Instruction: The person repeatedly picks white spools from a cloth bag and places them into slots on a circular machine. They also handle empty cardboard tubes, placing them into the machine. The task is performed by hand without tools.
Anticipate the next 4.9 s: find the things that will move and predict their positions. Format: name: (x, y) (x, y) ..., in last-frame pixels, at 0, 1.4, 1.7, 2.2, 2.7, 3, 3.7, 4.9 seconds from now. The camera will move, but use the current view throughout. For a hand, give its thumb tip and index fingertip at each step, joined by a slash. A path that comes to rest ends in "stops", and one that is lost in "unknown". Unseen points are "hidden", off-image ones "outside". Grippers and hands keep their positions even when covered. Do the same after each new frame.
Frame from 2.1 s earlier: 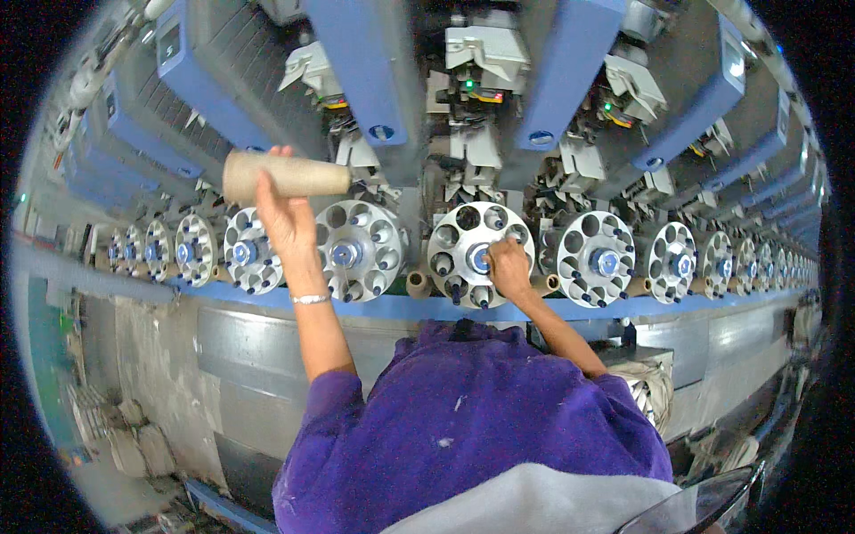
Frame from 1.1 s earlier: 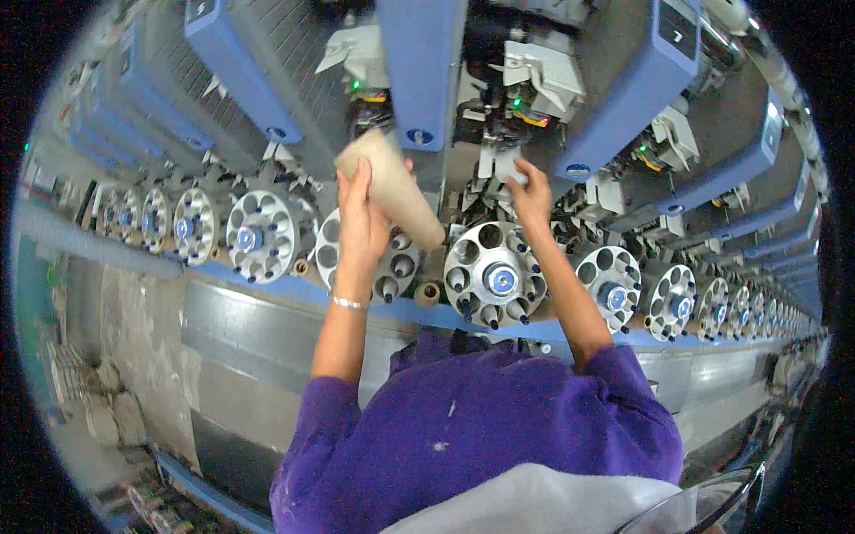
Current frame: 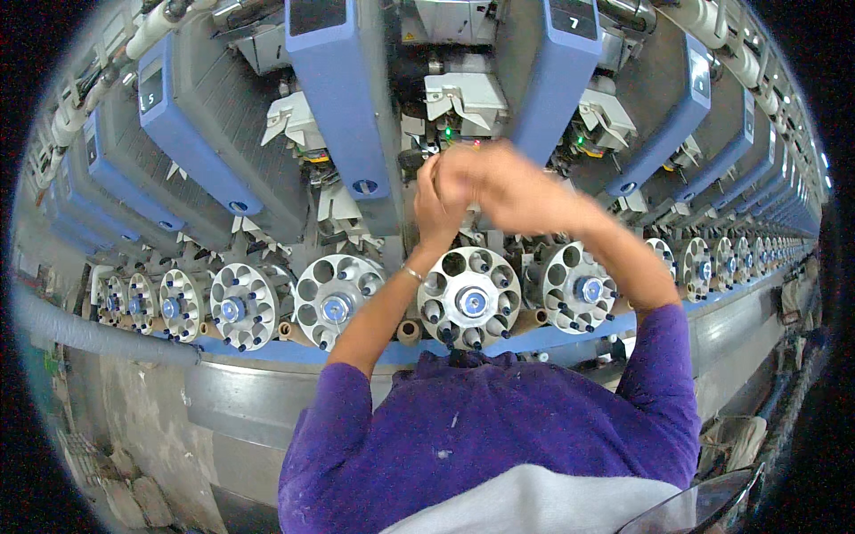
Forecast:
left hand: (477, 190)/(433, 157) outside outside (430, 334)/(434, 328) (447, 366)/(453, 360) (457, 423)/(464, 419) outside outside
right hand: (464, 187)/(465, 176) outside outside (510, 188)/(512, 204) (483, 259)/(486, 239) (481, 406)/(491, 397) outside outside

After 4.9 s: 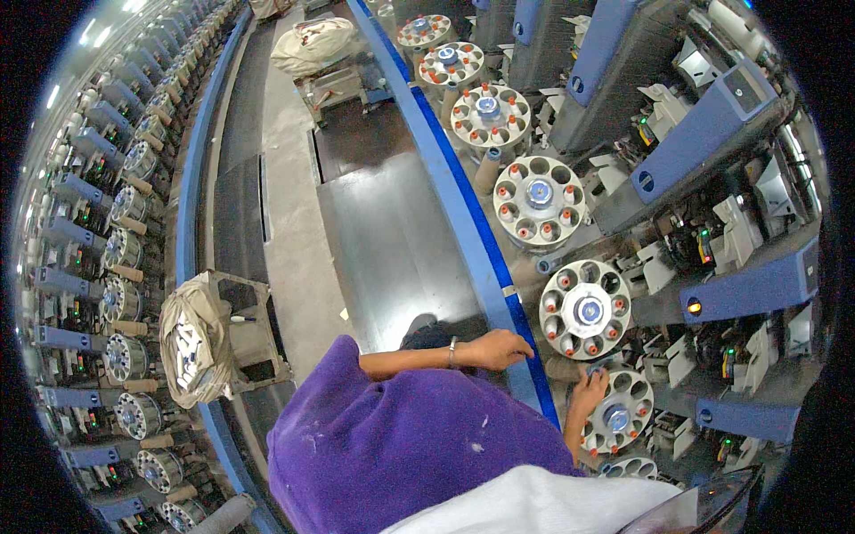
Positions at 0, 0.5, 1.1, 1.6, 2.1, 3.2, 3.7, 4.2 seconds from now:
brown cardboard cone tube with patterned tip: (569, 370) (593, 376) (604, 278) (597, 272) (653, 259) hidden hidden hidden
left hand: (520, 359)/(529, 356) (562, 336)/(566, 342) (622, 254)/(614, 245) (608, 241)/(608, 233) (649, 279)/(653, 226) unknown
right hand: (584, 374)/(592, 375) (604, 382)/(610, 388) (662, 279)/(658, 275) (656, 262)/(658, 260) (670, 268)/(669, 263) unknown

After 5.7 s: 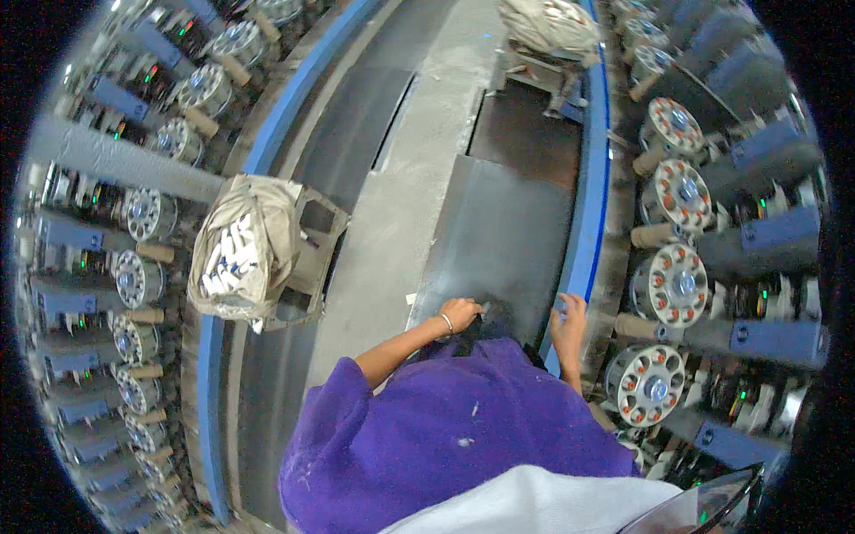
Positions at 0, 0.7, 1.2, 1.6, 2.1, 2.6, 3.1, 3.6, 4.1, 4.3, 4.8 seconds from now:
cart with cloth bag of white, blue-tipped spools: (247, 250) (247, 250) (238, 252) (237, 239) (255, 177) (286, 97) (342, 21) outside outside outside outside
left hand: (473, 315)/(481, 313) (321, 309)/(294, 297) (292, 290)/(259, 261) (295, 276)/(265, 247) (314, 215)/(284, 191) (339, 140)/(311, 122) (384, 64)/(359, 55) (409, 29)/(389, 25) (419, 14)/(402, 11) (422, 8)/(408, 6) outside
right hand: (558, 316)/(561, 299) (404, 193)/(397, 187) (284, 271)/(322, 261) (291, 256)/(334, 248) (311, 199)/(349, 192) (334, 130)/(376, 124) (397, 56)/(412, 63) (484, 30)/(488, 33) (480, 6)/(483, 8) (541, 36)/(542, 39) outside

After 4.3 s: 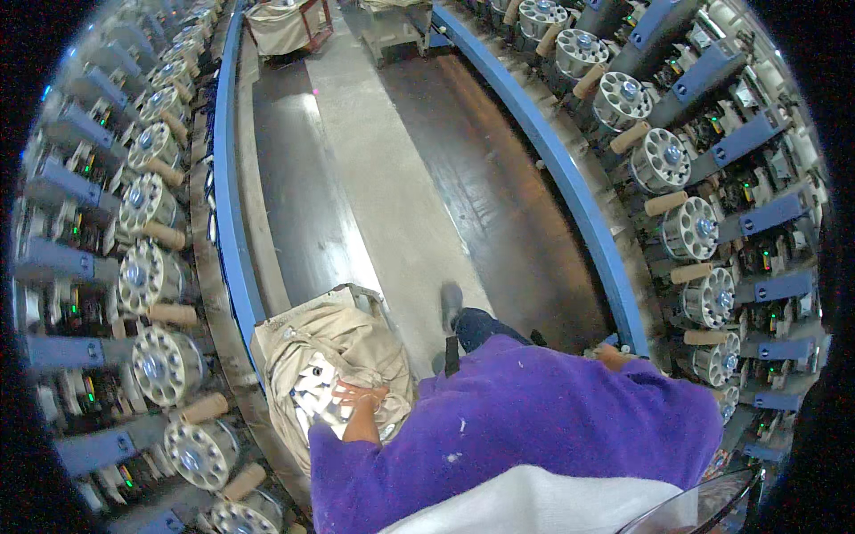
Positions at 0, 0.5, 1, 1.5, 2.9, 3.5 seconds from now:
cart with cloth bag of white, blue-tipped spools: (334, 374) (295, 281) hidden hidden outside outside
left hand: (383, 388)/(347, 386) (317, 314)/(302, 318) (343, 126)/(339, 130) (399, 41)/(401, 43) (500, 36)/(500, 46) (496, 4)/(501, 15)
right hand: (595, 360)/(595, 361) (423, 122)/(421, 118) (480, 107)/(482, 108) (495, 5)/(498, 1) (493, 4)/(500, 5) outside

